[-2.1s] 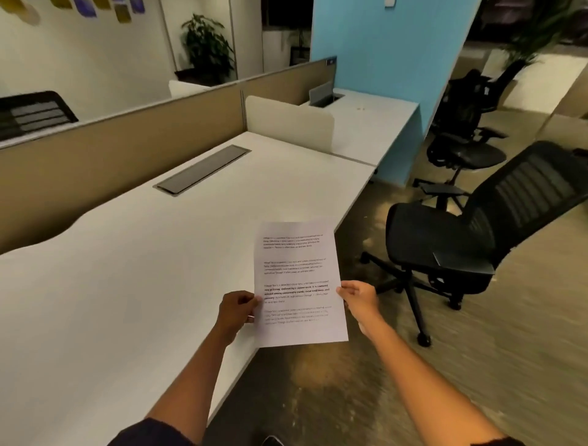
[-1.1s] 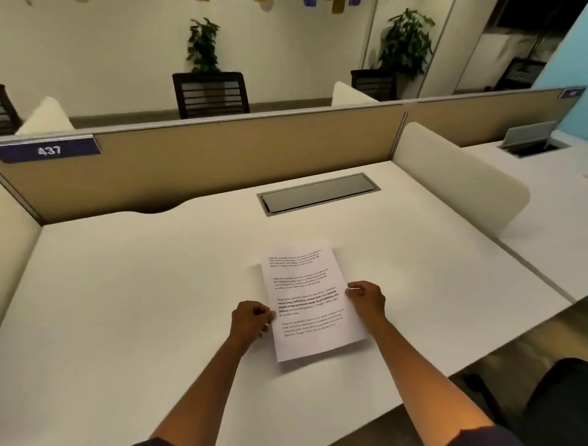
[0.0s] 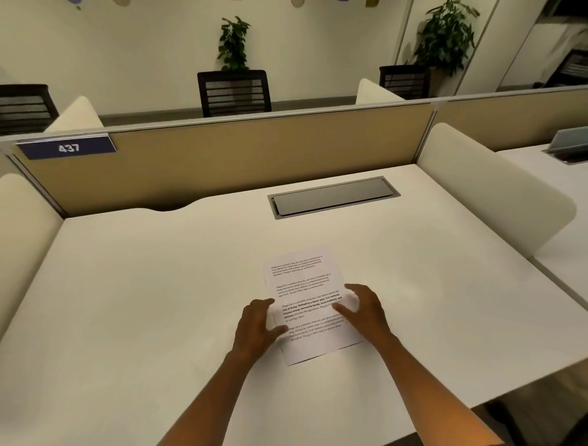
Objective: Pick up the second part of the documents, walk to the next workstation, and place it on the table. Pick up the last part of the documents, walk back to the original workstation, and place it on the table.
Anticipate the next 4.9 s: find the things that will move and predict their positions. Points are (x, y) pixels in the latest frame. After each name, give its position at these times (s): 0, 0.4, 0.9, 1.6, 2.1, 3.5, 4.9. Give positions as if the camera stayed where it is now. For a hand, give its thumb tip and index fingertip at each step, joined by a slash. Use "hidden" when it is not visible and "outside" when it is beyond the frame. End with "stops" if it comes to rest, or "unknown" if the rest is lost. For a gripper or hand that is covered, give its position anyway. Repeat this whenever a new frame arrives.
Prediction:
printed white paper sheet: (308, 302) (308, 300) (308, 298) (323, 294) (323, 294) hidden hidden
left hand: (288, 327)/(271, 299) (300, 359)/(280, 309) (299, 353)/(279, 306) (243, 340)/(213, 308) outside unknown
right hand: (334, 306)/(346, 286) (324, 338)/(335, 303) (322, 335)/(335, 302) (270, 316)/(282, 279) outside/(65, 390) unknown

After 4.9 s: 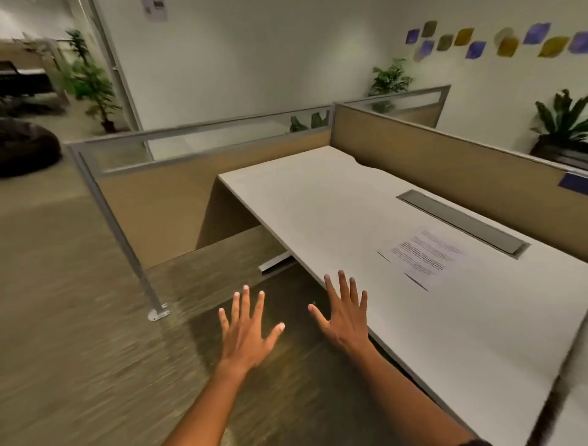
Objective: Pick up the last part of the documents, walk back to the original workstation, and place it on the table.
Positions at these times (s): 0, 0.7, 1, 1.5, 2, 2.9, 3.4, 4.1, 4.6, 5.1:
printed white paper sheet: (424, 256) (424, 256) (424, 256) (425, 255) (421, 246) (394, 217) (367, 218) (367, 222) stops
left hand: (281, 324)/(259, 292) (304, 228)/(302, 205) (332, 227)/(336, 212) (364, 236)/(372, 228) (372, 238)/(385, 232) (359, 198)/(361, 204) (337, 206)/(340, 202) (336, 207)/(340, 203) (336, 217)/(346, 205) (337, 216)/(345, 206)
right hand: (311, 305)/(328, 274) (332, 239)/(358, 229) (375, 243)/(404, 245) (409, 256)/(447, 263) (424, 246)/(446, 265) (393, 232)/(393, 232) (370, 224)/(378, 227) (368, 232)/(377, 235) (357, 233)/(372, 232) (358, 232)/(373, 231)

